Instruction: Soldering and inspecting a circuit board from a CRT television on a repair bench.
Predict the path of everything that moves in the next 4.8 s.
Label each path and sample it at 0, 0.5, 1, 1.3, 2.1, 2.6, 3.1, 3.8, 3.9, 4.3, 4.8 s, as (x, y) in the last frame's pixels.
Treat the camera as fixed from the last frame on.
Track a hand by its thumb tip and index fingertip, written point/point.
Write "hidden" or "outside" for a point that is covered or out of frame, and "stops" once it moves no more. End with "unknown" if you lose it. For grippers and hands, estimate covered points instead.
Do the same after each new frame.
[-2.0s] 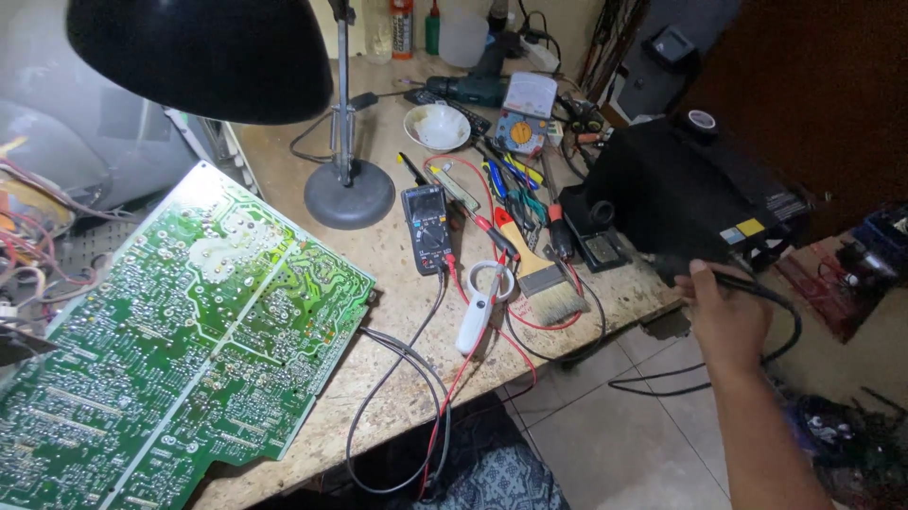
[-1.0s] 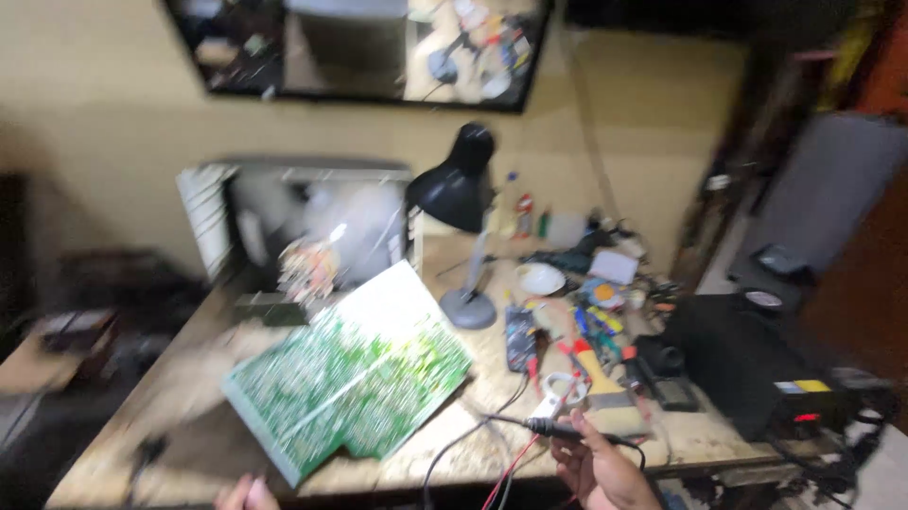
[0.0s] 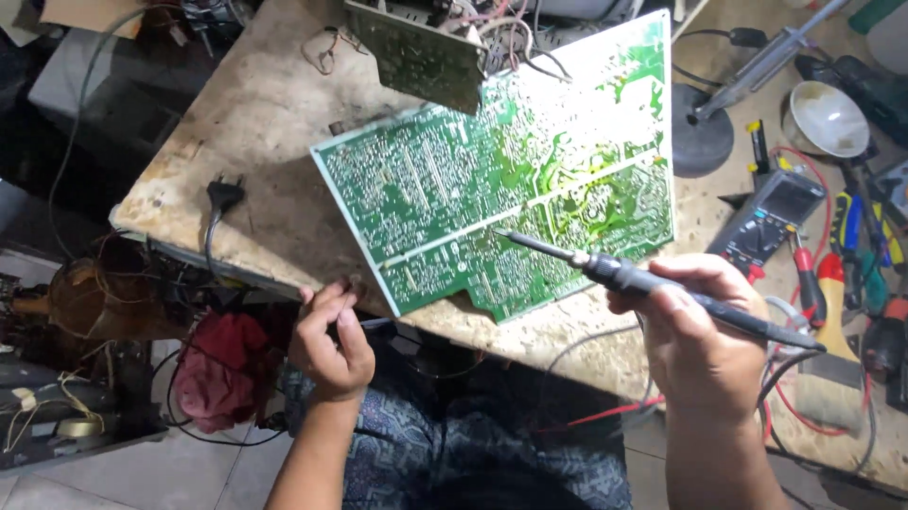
soldering iron: (631, 279) (558, 202) (529, 231) (519, 226) stops
left hand: (344, 315)/(340, 303) (339, 303)/(337, 298) (312, 263)/(301, 261) stops
right hand: (661, 293)/(659, 269) (567, 221)/(581, 202) (535, 265)/(550, 232) (523, 260)/(537, 227) (517, 252)/(528, 223) (516, 250)/(529, 225) (518, 252)/(529, 226) (518, 252)/(531, 226) (517, 252)/(531, 227) (517, 251)/(531, 225) (524, 255)/(537, 227)

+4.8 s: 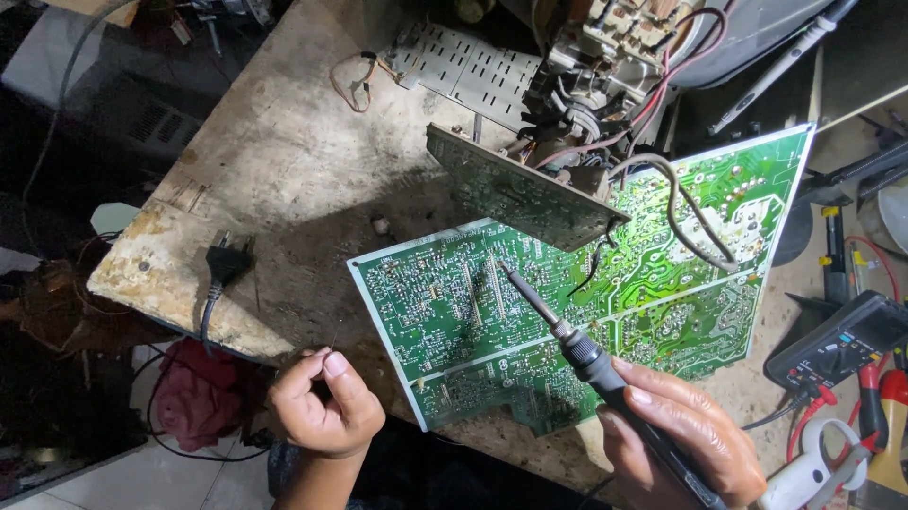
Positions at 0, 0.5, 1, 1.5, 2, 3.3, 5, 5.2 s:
soldering iron: (599, 371) (594, 370) (593, 370) (594, 370) (595, 371) (598, 373) outside outside
right hand: (605, 414)/(628, 389) (598, 408)/(622, 385) (596, 412)/(619, 387) (598, 413)/(621, 387) (601, 413)/(624, 388) (603, 414)/(626, 390) outside outside

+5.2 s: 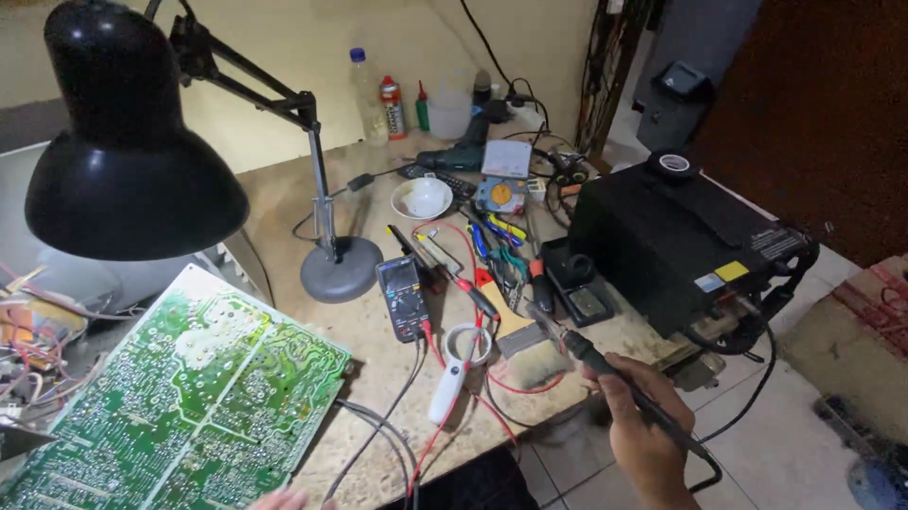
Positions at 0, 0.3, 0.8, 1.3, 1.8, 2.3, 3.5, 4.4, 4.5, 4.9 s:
soldering iron: (596, 363) (643, 375) (666, 379) (674, 385) (652, 383) (540, 378) (163, 460) (170, 469) (171, 468) (165, 473)
black and yellow desoldering pump: (409, 249) (409, 249) (404, 239) (400, 228) (396, 218) (176, 472) outside outside outside outside
left hand: (362, 472)/(343, 458) (457, 314)/(449, 293) (438, 263)/(425, 256) (426, 258)/(414, 243) (396, 224)/(387, 233) outside/(181, 504) outside outside outside outside
right hand: (608, 378)/(606, 362) (660, 394)/(657, 378) (682, 386)/(679, 386) (686, 397)/(683, 386) (671, 390)/(668, 383) (557, 388)/(552, 379) (182, 477)/(172, 455) (182, 490)/(180, 464) (186, 490)/(182, 465) (177, 493)/(174, 467)

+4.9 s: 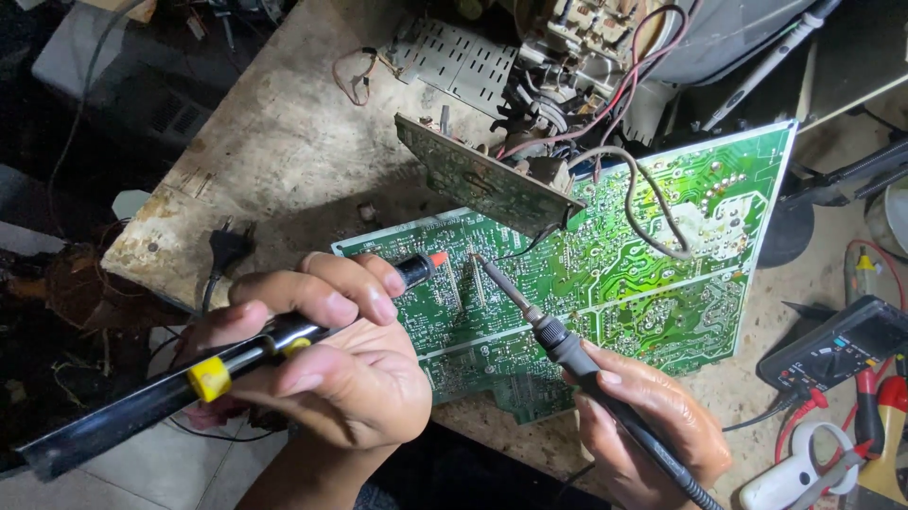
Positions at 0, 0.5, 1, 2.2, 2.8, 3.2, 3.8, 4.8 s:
soldering iron: (575, 358) (573, 356) (573, 356) (600, 362) (626, 385) (622, 396) (612, 412) (602, 371)
black and yellow desoldering pump: (263, 350) (291, 335) (302, 322) (289, 197) (356, 197) stops
left hand: (291, 360)/(264, 322) (331, 337)/(304, 302) (352, 320)/(321, 282) (272, 196)/(266, 183) (325, 383)/(296, 375) (405, 364)/(403, 360) (416, 391)/(409, 387) (262, 477)/(308, 456)
right hand: (578, 398)/(600, 373) (578, 398)/(598, 372) (578, 398)/(597, 372) (614, 406)/(632, 386) (636, 432)/(664, 409) (629, 440)/(664, 422) (607, 444)/(650, 444) (622, 412)/(646, 389)

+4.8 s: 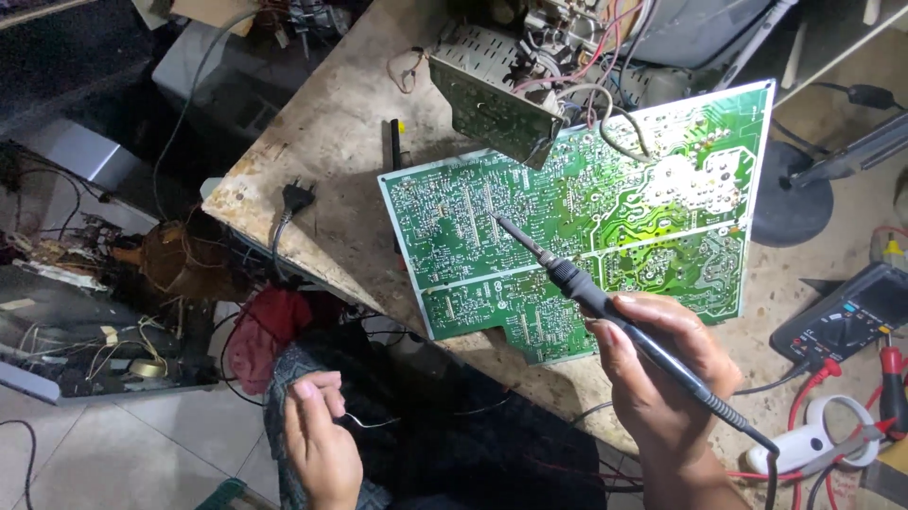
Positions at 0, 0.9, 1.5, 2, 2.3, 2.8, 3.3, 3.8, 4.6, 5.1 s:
soldering iron: (586, 292) (577, 267) (566, 280) stops
thin solder wire: (369, 424) (416, 208) (449, 196) (453, 192) stops
left hand: (302, 386)/(339, 379) (399, 212)/(394, 210) (427, 208)/(424, 211) (429, 202)/(425, 207) stops
right hand: (602, 327)/(623, 306) (579, 303)/(605, 283) (567, 310)/(592, 296) stops

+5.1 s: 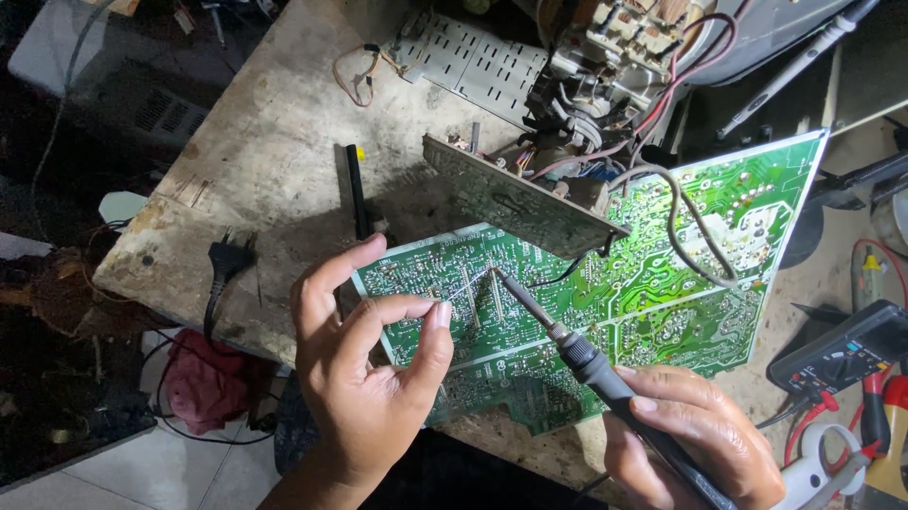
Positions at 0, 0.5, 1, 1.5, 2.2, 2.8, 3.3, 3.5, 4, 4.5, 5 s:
soldering iron: (599, 374) (598, 374) (608, 385) (600, 376) (598, 375) (599, 375) (617, 387) (609, 379) (603, 377) (601, 374) (608, 384)
thin solder wire: (465, 286) (466, 285) (460, 290) (467, 288) (468, 286) (465, 286) (460, 288) (462, 289) (465, 289) (456, 291) (446, 293)
left hand: (436, 305)/(432, 307) (441, 304)/(434, 308) (436, 307)/(429, 312) (439, 309)/(433, 309) (441, 306)/(437, 308) (438, 307)/(435, 306) (437, 308)/(431, 308) (437, 308)/(431, 308) (437, 308)/(433, 311) (430, 309)/(426, 312) (422, 311)/(414, 313)
right hand: (608, 416)/(636, 402) (609, 415)/(633, 401) (620, 429)/(647, 414) (610, 419)/(637, 402) (608, 418)/(637, 402) (609, 418)/(634, 404) (629, 431)/(660, 417) (620, 422)/(650, 407) (615, 419)/(642, 402) (614, 417)/(641, 399) (620, 427)/(650, 409)

